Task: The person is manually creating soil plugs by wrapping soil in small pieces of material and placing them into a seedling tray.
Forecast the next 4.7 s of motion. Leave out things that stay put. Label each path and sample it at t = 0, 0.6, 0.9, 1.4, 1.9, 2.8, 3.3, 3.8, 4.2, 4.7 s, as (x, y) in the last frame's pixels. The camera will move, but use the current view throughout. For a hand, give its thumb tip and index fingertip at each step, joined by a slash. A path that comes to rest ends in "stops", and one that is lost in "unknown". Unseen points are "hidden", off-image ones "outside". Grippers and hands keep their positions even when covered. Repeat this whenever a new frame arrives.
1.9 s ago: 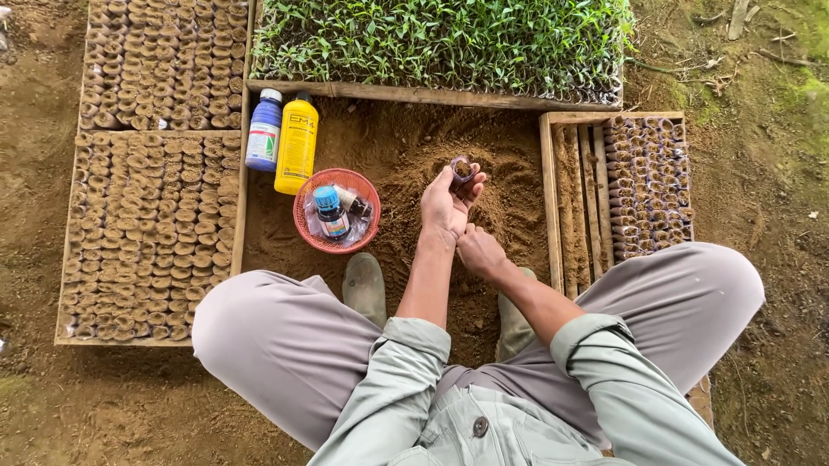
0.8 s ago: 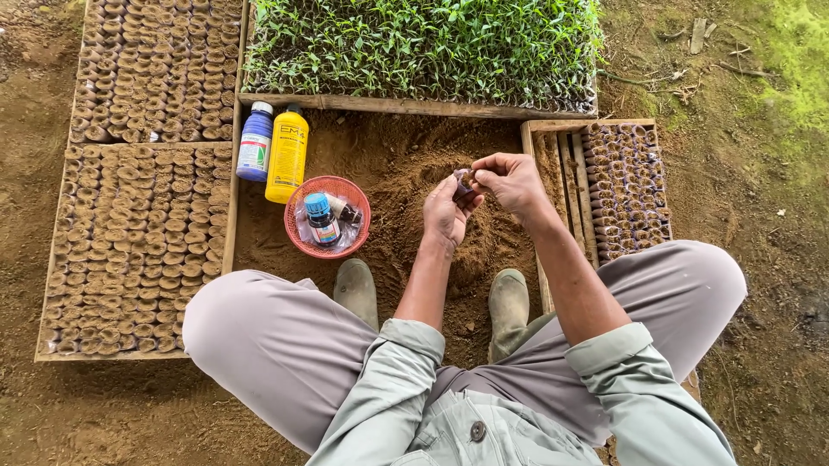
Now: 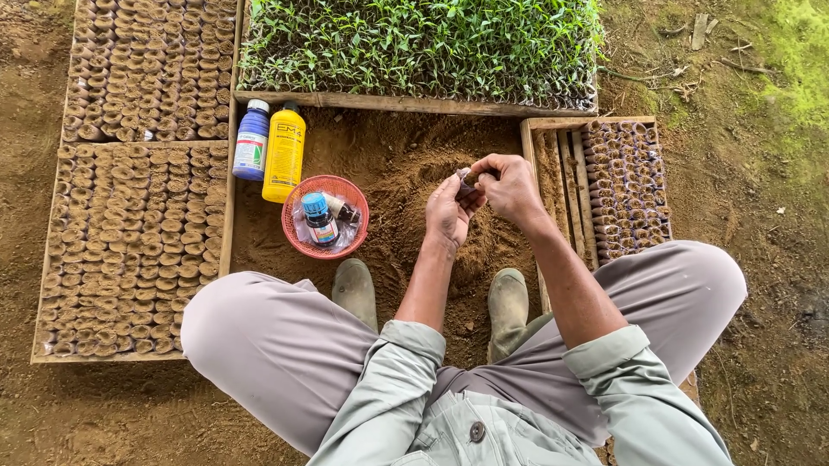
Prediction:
small soil-filled plastic sleeve: (465, 184) (465, 182) (466, 187) (459, 181) (460, 182) (441, 178) (443, 174) (442, 178) (452, 183) (461, 187)
left hand: (453, 175)/(463, 172) (451, 174)/(461, 174) (455, 173)/(466, 177) (441, 174)/(456, 174) (447, 177)/(455, 173) (424, 173)/(441, 168) (425, 172)/(444, 164) (425, 174)/(443, 166) (435, 177)/(452, 171) (446, 178)/(461, 173)
right hand: (484, 178)/(470, 172) (477, 173)/(467, 169) (471, 177)/(466, 174) (463, 179)/(468, 173) (463, 185)/(462, 179) (472, 197)/(475, 188) (446, 239)/(457, 240) (454, 220)/(452, 221) (474, 173)/(476, 164) (483, 183)/(462, 175)

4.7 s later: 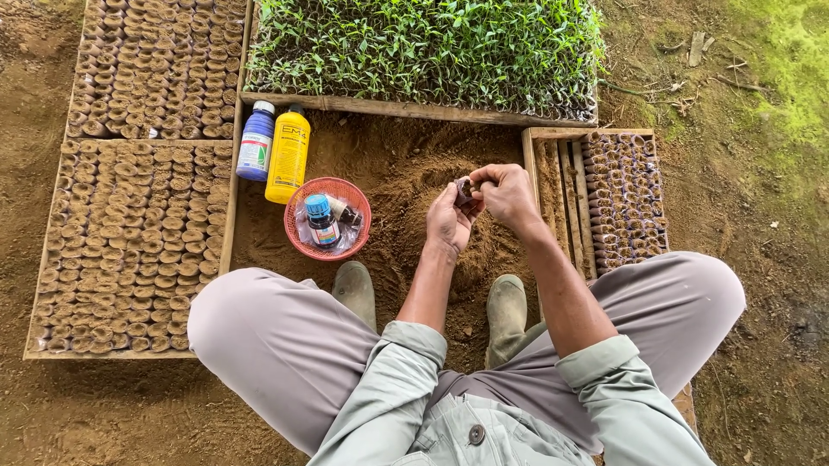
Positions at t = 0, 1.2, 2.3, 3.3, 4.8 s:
left hand: (449, 183)/(464, 178) (452, 182)/(466, 180) (457, 184)/(467, 178) (455, 181)/(469, 177) (434, 190)/(448, 187)
right hand: (486, 188)/(466, 180) (472, 186)/(472, 176) (477, 180)/(475, 172) (471, 184)/(471, 176) (472, 203)/(473, 196)

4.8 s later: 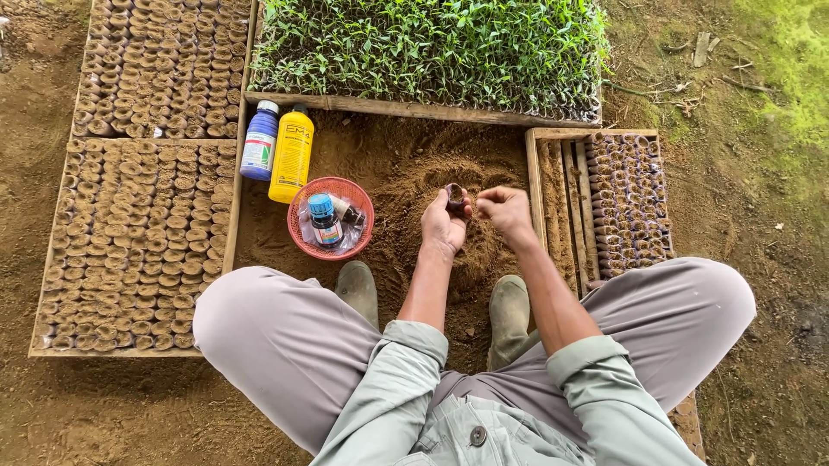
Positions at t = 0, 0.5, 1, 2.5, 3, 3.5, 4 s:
small soil-filled plastic sleeve: (456, 199) (463, 199) (467, 199) (482, 201) (495, 204) (535, 221) (585, 252)
left hand: (437, 190)/(451, 186) (447, 190)/(460, 186) (455, 186)/(466, 185) (469, 189)/(479, 187) (482, 191)/(491, 197) (523, 206)/(528, 213) (572, 242)/(578, 245)
right hand: (475, 202)/(476, 196) (477, 192)/(464, 185) (472, 191)/(468, 184) (484, 192)/(480, 186) (502, 196)/(493, 192) (542, 212)/(535, 206) (595, 251)/(590, 245)

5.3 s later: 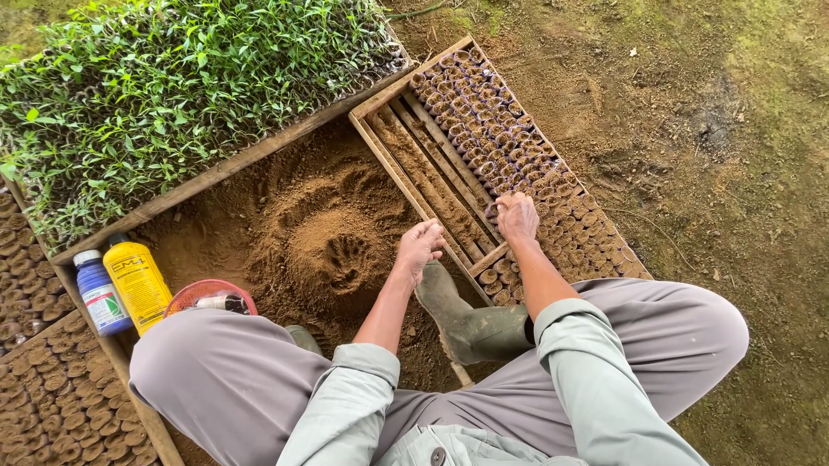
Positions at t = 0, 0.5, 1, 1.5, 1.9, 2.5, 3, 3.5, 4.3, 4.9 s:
small soil-filled plastic sleeve: (494, 212) (493, 219) (485, 223) (478, 220) (481, 209) stops
small clear plastic sleeve: hidden hidden hidden hidden hidden hidden hidden hidden (209, 314) (239, 278)
left hand: (439, 225)/(434, 219) (429, 236)/(426, 230) (418, 241)/(416, 235) (411, 242)/(407, 236) (375, 241)/(372, 235) (311, 260)/(305, 257) (240, 336)/(234, 333) (216, 371)/(212, 369) (214, 356)/(206, 359) (238, 273)/(241, 273)
right hand: (501, 206)/(497, 204) (502, 212)/(495, 208) (488, 217)/(480, 218) (482, 217)/(475, 217) (434, 202)/(432, 200) (315, 236)/(329, 238) (240, 289)/(247, 290) (237, 307)/(242, 305) (215, 319)/(217, 317) (242, 265)/(246, 267)

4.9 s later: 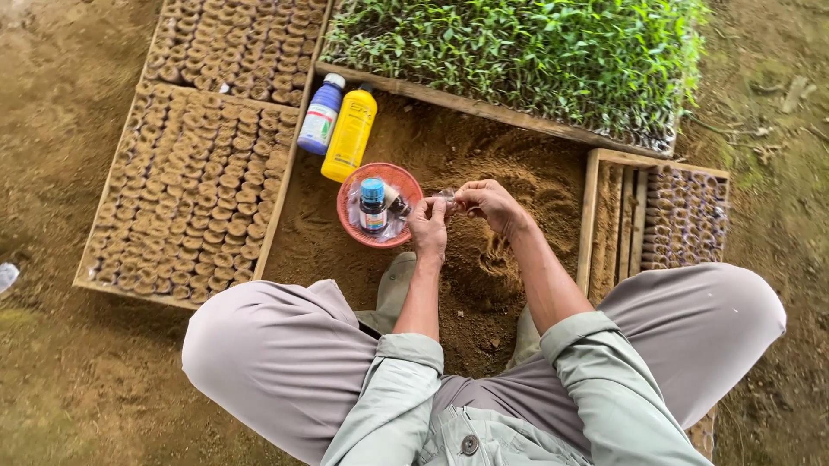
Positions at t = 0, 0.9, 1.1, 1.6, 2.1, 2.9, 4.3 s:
small clear plastic sleeve: (443, 201) (523, 220) (530, 226) (520, 222) (514, 224) (509, 218) (499, 217)
left hand: (444, 196)/(447, 199) (517, 217)/(517, 211) (523, 217)/(522, 211) (514, 211)/(514, 214) (508, 211)/(509, 220) (497, 206)/(503, 214) (483, 203)/(491, 209)
right hand: (455, 194)/(455, 198) (530, 224)/(532, 219) (534, 226)/(535, 221) (525, 219)/(526, 215) (525, 215)/(524, 205) (532, 217)/(531, 216) (522, 211)/(521, 204)

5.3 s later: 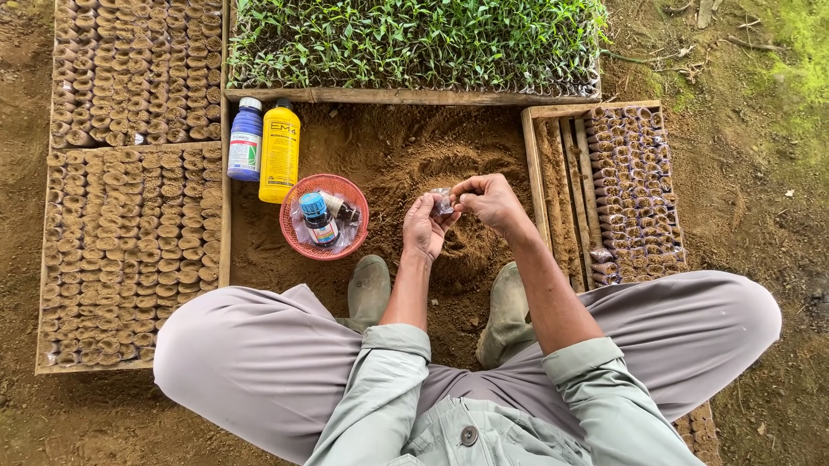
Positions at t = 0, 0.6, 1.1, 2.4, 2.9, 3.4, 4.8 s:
left hand: (425, 191)/(435, 196) (430, 193)/(438, 197) (429, 195)/(439, 195) (441, 192)/(449, 198) (444, 191)/(450, 200) (434, 190)/(443, 198) (429, 184)/(433, 186)
right hand: (462, 199)/(455, 189) (467, 200)/(450, 193) (479, 182)/(469, 176) (458, 190)/(460, 195) (457, 197)/(453, 188) (468, 200)/(460, 197) (444, 204)/(443, 195)

